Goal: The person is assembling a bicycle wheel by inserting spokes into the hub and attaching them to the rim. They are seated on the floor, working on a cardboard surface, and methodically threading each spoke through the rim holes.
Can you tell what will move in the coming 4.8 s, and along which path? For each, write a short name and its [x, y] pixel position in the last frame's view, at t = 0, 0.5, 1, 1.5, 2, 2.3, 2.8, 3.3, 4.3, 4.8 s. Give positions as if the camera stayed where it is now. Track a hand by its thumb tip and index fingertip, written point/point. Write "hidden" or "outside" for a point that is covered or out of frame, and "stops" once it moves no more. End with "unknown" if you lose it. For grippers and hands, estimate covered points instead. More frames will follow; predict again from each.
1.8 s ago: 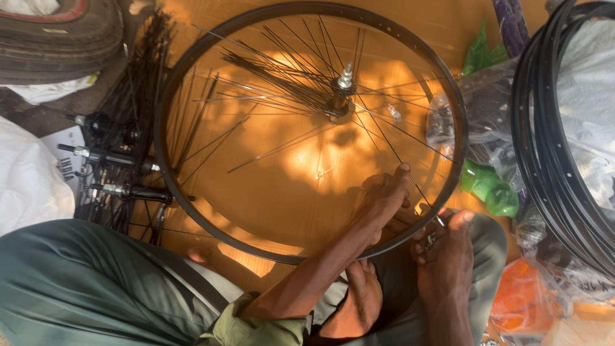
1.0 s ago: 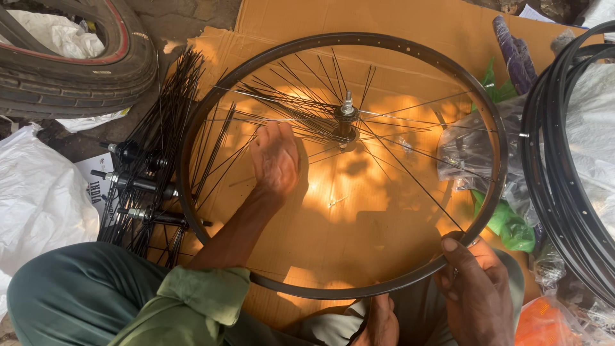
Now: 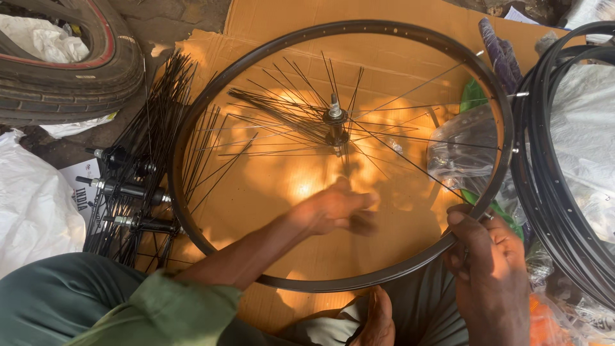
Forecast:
black bicycle wheel with hub and loose spokes: [340, 154] [329, 159] [336, 177] [330, 173] [320, 183] [332, 180] [316, 185] [313, 185] [286, 188] [290, 188]
left hand: [374, 197]/[367, 198] [370, 113]/[374, 111] [306, 213]/[290, 206] [194, 154]/[177, 138] [199, 149]/[189, 145] [238, 151]/[204, 119] [329, 136]/[334, 123] [321, 148]/[321, 138] [282, 122]/[300, 127] [324, 171]/[320, 175]
right hand: [461, 219]/[451, 221] [439, 245]/[432, 243] [455, 251]/[453, 225] [452, 242]/[447, 214] [444, 242]/[437, 215] [460, 250]/[452, 220] [448, 249]/[439, 220] [446, 245]/[438, 221] [428, 238]/[416, 223] [455, 223]/[426, 228]

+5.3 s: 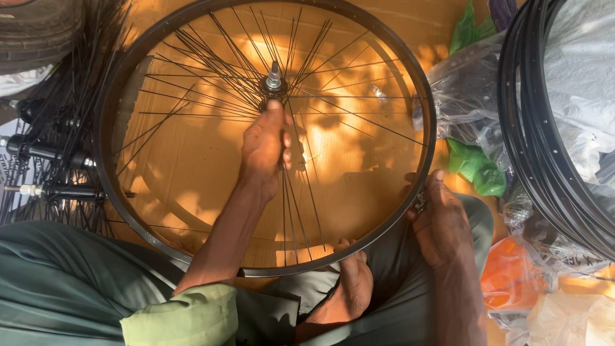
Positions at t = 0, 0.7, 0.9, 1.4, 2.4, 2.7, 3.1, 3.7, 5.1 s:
handful of small silver spoke nipples: [420, 203] [418, 219] [418, 217] [422, 214] [441, 227] [434, 229] [433, 223] [432, 215] hidden
left hand: [280, 108]/[288, 128] [281, 113]/[288, 115] [284, 132]/[286, 121] [273, 114]/[298, 112] [408, 193]/[402, 190] [403, 195]/[406, 189] [397, 190]/[402, 181] [403, 196]/[401, 187] [410, 198]/[417, 162]
right hand: [438, 175]/[413, 179] [426, 194]/[412, 194] [436, 190]/[412, 191] [435, 196]/[420, 191] [447, 209]/[448, 202] [443, 204]/[438, 202] [424, 213]/[427, 204] [411, 212]/[422, 206] [420, 208]/[416, 203]

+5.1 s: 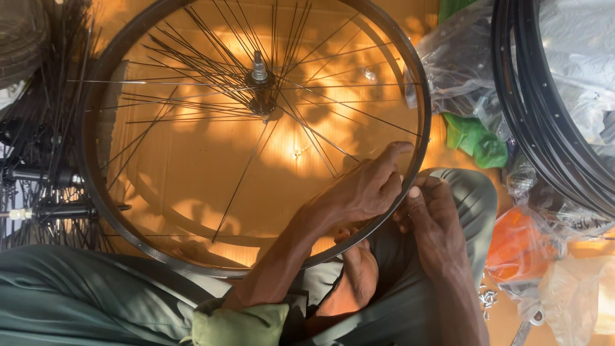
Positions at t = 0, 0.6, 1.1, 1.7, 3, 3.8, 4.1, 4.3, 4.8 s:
handful of small silver spoke nipples: hidden [421, 208] hidden hidden [431, 202] [428, 198] hidden hidden hidden
left hand: [400, 179]/[405, 143] [334, 173]/[304, 146] [391, 150]/[384, 159] [387, 149]/[379, 151] [402, 184]/[406, 156] [404, 178]/[410, 139] [402, 177]/[411, 139] [398, 176]/[404, 143] [253, 115]/[244, 116]
right hand: [412, 188]/[407, 184] [419, 179]/[409, 183] [450, 176]/[452, 162] [433, 187]/[429, 176] [413, 191]/[412, 186] [410, 194]/[410, 187] [409, 191]/[408, 186] [409, 192]/[408, 186] [407, 186]/[405, 184]

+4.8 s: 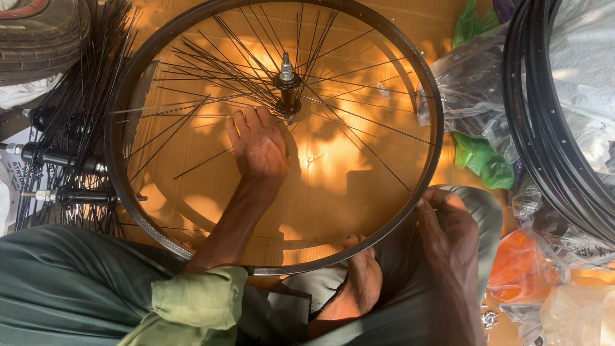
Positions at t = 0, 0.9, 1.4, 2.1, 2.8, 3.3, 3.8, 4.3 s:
black bicycle wheel with hub and loose spokes: [275, 133] [300, 103] [296, 114] [294, 126] [299, 137] [272, 136] [285, 126] [284, 127]
left hand: [274, 120]/[265, 120] [339, 94]/[345, 102] [325, 112]/[312, 113] outside/[227, 8] [273, 23]/[274, 26] [223, 13]/[224, 17] [286, 84]/[273, 62] [280, 94]/[274, 79]
right hand: [422, 200]/[420, 198] [420, 170]/[416, 176] [411, 183]/[404, 189] [407, 194]/[402, 188] [411, 225]/[418, 216] [424, 180]/[417, 180] [418, 176]/[411, 181] [415, 175]/[408, 176]

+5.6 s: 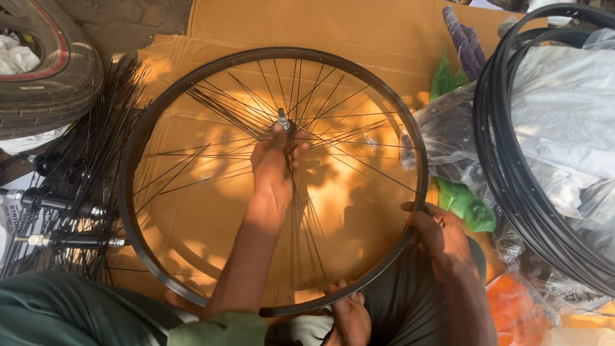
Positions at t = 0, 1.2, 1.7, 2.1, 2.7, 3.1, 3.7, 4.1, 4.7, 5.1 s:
black bicycle wheel with hub and loose spokes: [273, 180] [265, 172] [267, 170] [265, 170] [265, 170] [266, 172] [274, 175] [270, 173] stops
left hand: [281, 126]/[289, 130] [278, 172]/[291, 176] [319, 187]/[323, 180] [354, 193]/[335, 189] [395, 236]/[393, 218] [398, 229]/[398, 224] [407, 231]/[409, 201] [408, 232]/[410, 196] [403, 232]/[407, 198] [362, 220]/[360, 194]
right hand: [414, 217]/[404, 210] [434, 232]/[423, 238] [436, 236]/[428, 229] [424, 246]/[424, 237] [414, 252]/[417, 249] [408, 248]/[417, 246] [406, 250]/[412, 240] [406, 250]/[409, 240] [405, 249]/[410, 241] [414, 243]/[412, 241]

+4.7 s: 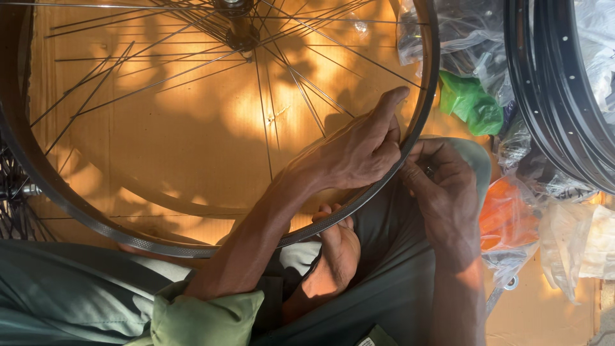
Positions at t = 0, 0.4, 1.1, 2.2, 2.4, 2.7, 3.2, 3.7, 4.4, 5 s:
black bicycle wheel with hub and loose spokes: [217, 65] [217, 64] [211, 67] [213, 67] [217, 68] [213, 65] [220, 64] [219, 65] [223, 63] [244, 75]
left hand: [398, 143]/[407, 98] [350, 127]/[350, 89] [387, 128]/[382, 131] [374, 129]/[373, 136] [374, 130]/[374, 136] [384, 131]/[374, 116] [397, 154]/[407, 119] [394, 150]/[411, 111] [393, 148]/[406, 110] [399, 148]/[406, 117]
right hand: [399, 163]/[406, 152] [411, 154]/[408, 152] [447, 164]/[434, 155] [400, 173]/[409, 170] [398, 169]/[412, 163] [397, 169]/[403, 161] [398, 174]/[405, 164] [399, 174]/[403, 164] [398, 171]/[401, 162] [403, 167]/[403, 162]

